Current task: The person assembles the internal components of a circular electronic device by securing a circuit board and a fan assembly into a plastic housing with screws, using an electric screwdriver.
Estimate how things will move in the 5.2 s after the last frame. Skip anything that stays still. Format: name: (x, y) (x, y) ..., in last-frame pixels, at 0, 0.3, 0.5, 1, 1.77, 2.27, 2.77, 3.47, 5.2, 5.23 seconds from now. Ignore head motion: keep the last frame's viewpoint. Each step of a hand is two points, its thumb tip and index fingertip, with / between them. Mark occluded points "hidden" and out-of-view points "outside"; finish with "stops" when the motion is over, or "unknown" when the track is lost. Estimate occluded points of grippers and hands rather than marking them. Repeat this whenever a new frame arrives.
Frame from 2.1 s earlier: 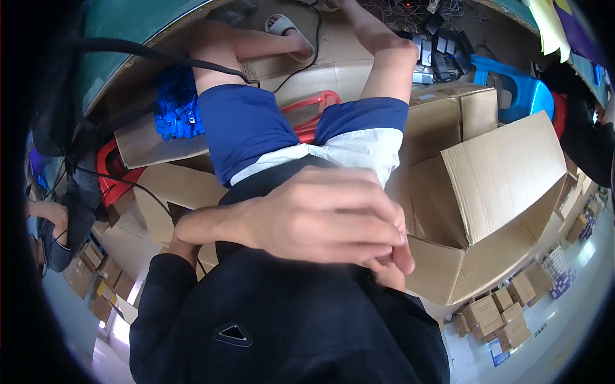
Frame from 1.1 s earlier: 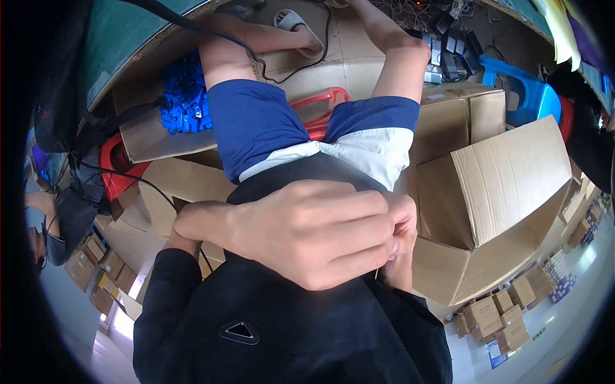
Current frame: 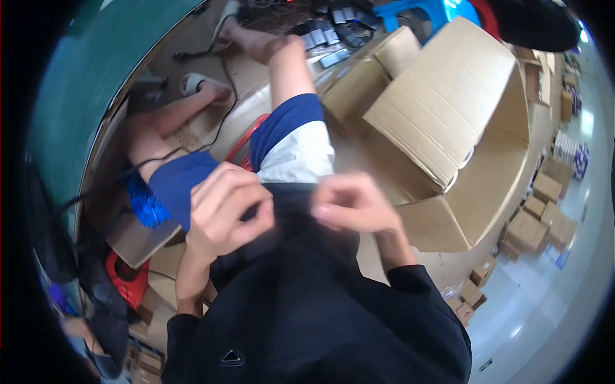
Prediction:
white round plastic device housing: hidden hidden (429, 156) (429, 150) (556, 146) hidden hidden hidden hidden hidden
glossy black round cover: hidden hidden (429, 153) (430, 147) (558, 144) hidden hidden hidden hidden hidden
left hand: (261, 193)/(260, 190) (223, 130)/(222, 129) (218, 137)/(219, 136) (216, 143)/(218, 142) (110, 214)/(113, 209) (50, 133)/(48, 123) unknown
right hand: (321, 212)/(331, 215) (491, 142)/(487, 141) (447, 168)/(447, 167) (434, 145)/(434, 152) (566, 180)/(570, 166) unknown

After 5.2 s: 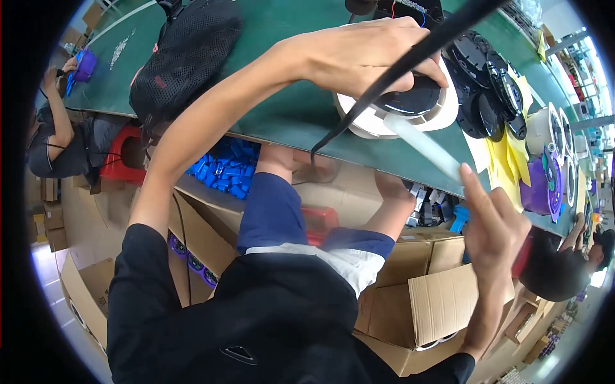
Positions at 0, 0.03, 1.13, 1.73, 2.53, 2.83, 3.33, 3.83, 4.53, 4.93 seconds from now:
white round plastic device housing: (398, 94) (400, 95) (404, 109) (398, 108) (397, 108) (411, 97) (416, 98) (434, 72) (423, 61) (420, 59)
glossy black round cover: (405, 86) (407, 87) (412, 112) (408, 111) (407, 109) (391, 65) (416, 74) (407, 15) (500, 83) (486, 71)
translucent white glue stick: (454, 169) (457, 164) (474, 175) (468, 178) (459, 168) (435, 174) (481, 123) (464, 144) (498, 146) (501, 124)
green circuit board with display: hidden hidden hidden hidden hidden hidden hidden (443, 67) (423, 55) (422, 55)
left hand: (396, 86)/(436, 79) (397, 87)/(439, 79) (407, 145)/(445, 111) (404, 142)/(442, 116) (407, 135)/(442, 116) (420, 83)/(431, 37) (443, 94)/(450, 64) outside outside (392, 51)/(396, 19)
right hand: (483, 195)/(472, 161) (480, 195)/(470, 163) (467, 178)/(470, 163) (455, 175)/(460, 160) (446, 161)/(452, 157) (445, 144)/(452, 135) (465, 82)/(467, 83) (482, 91)/(473, 109) (520, 91)/(519, 107) (528, 91)/(521, 96)

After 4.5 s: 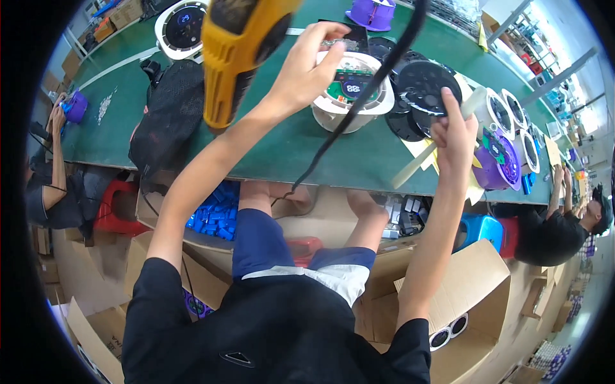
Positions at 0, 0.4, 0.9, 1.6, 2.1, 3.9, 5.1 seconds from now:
white round plastic device housing: (352, 91) (349, 90) (347, 91) (341, 90) (312, 99) (318, 104) (313, 105)
glossy black round cover: (428, 88) (420, 79) stops
translucent white glue stick: (438, 142) (447, 123) (425, 139) stops
yellow and black electric screwdriver: (238, 48) (238, 48) (238, 48) (485, 30) outside (333, 1) outside
green circuit board with display: (352, 86) (350, 86) (352, 87) (350, 89) (318, 96) (326, 98) (321, 103)
left hand: (339, 43)/(344, 31) (325, 90)/(325, 63) (252, 80)/(245, 53) (339, 82)/(345, 68) (319, 73)/(310, 65) (332, 65)/(315, 78) (351, 70)/(341, 66)
right hand: (444, 89)/(446, 103) (465, 85)/(461, 92) (389, 68)/(392, 39) (486, 12)/outside outside (442, 11)/outside outside

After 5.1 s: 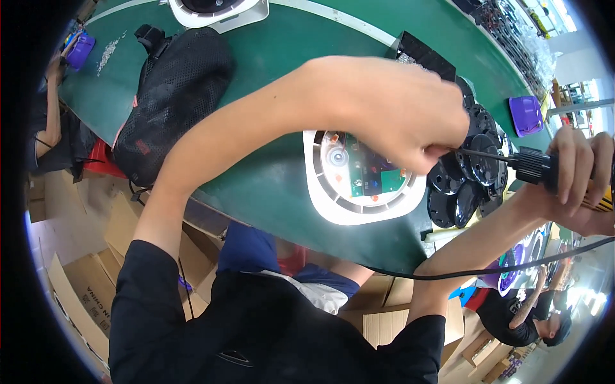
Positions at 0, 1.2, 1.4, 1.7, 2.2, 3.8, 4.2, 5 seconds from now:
white round plastic device housing: (365, 167) (390, 184) (390, 184) (391, 183) (390, 183) (379, 191) (362, 140) (359, 148)
yellow and black electric screwdriver: (581, 180) (527, 142) (528, 140) (529, 143) (529, 128) (576, 156) (577, 164) (490, 363)
green circuit board with display: (377, 169) (404, 184) (404, 184) (405, 184) (403, 183) (394, 197) (362, 136) (370, 127)
left hand: (431, 146)/(420, 131) (388, 111)/(375, 117) (384, 110)/(372, 115) (381, 109)/(369, 110) (384, 121)/(392, 119) (383, 198)/(412, 174) (386, 113)/(346, 84) (348, 140)/(384, 89)

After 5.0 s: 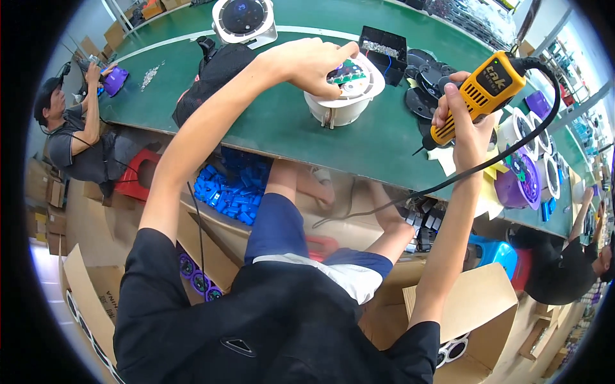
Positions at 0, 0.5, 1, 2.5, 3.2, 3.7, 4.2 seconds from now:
white round plastic device housing: (344, 90) (355, 86) (347, 89) (351, 88) (343, 86) (350, 93) (371, 109)
yellow and black electric screwdriver: (478, 98) (427, 47) (389, 29) stops
green circuit board with display: (346, 73) (358, 68) hidden (358, 49) (339, 61) (349, 76) hidden
left hand: (336, 88)/(351, 55) (360, 81)/(361, 46) (354, 79)/(373, 61) (367, 73)/(362, 32) (325, 65)/(329, 57) (330, 78)/(341, 72) (353, 94)/(366, 80)
right hand: (445, 84)/(448, 78) (402, 103)/(422, 90) (340, 95)/(384, 52) (353, 104)/(381, 71) (346, 68)/(355, 28) (352, 92)/(346, 56) (381, 99)/(376, 75)

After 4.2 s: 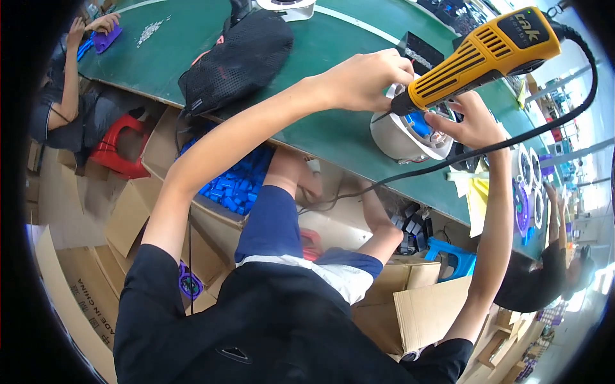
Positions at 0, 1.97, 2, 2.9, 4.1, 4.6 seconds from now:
white round plastic device housing: (413, 123) (424, 145) stops
left hand: (397, 102)/(414, 92) (422, 127)/(425, 116) (422, 128)/(425, 116) (434, 121)/(428, 111) (436, 126)/(429, 116) (424, 113)/(423, 105)
right hand: (428, 117)/(424, 90) (437, 131)/(441, 114) (436, 131)/(441, 114) (436, 137)/(443, 116) (439, 139)/(444, 123) (440, 134)/(442, 117)

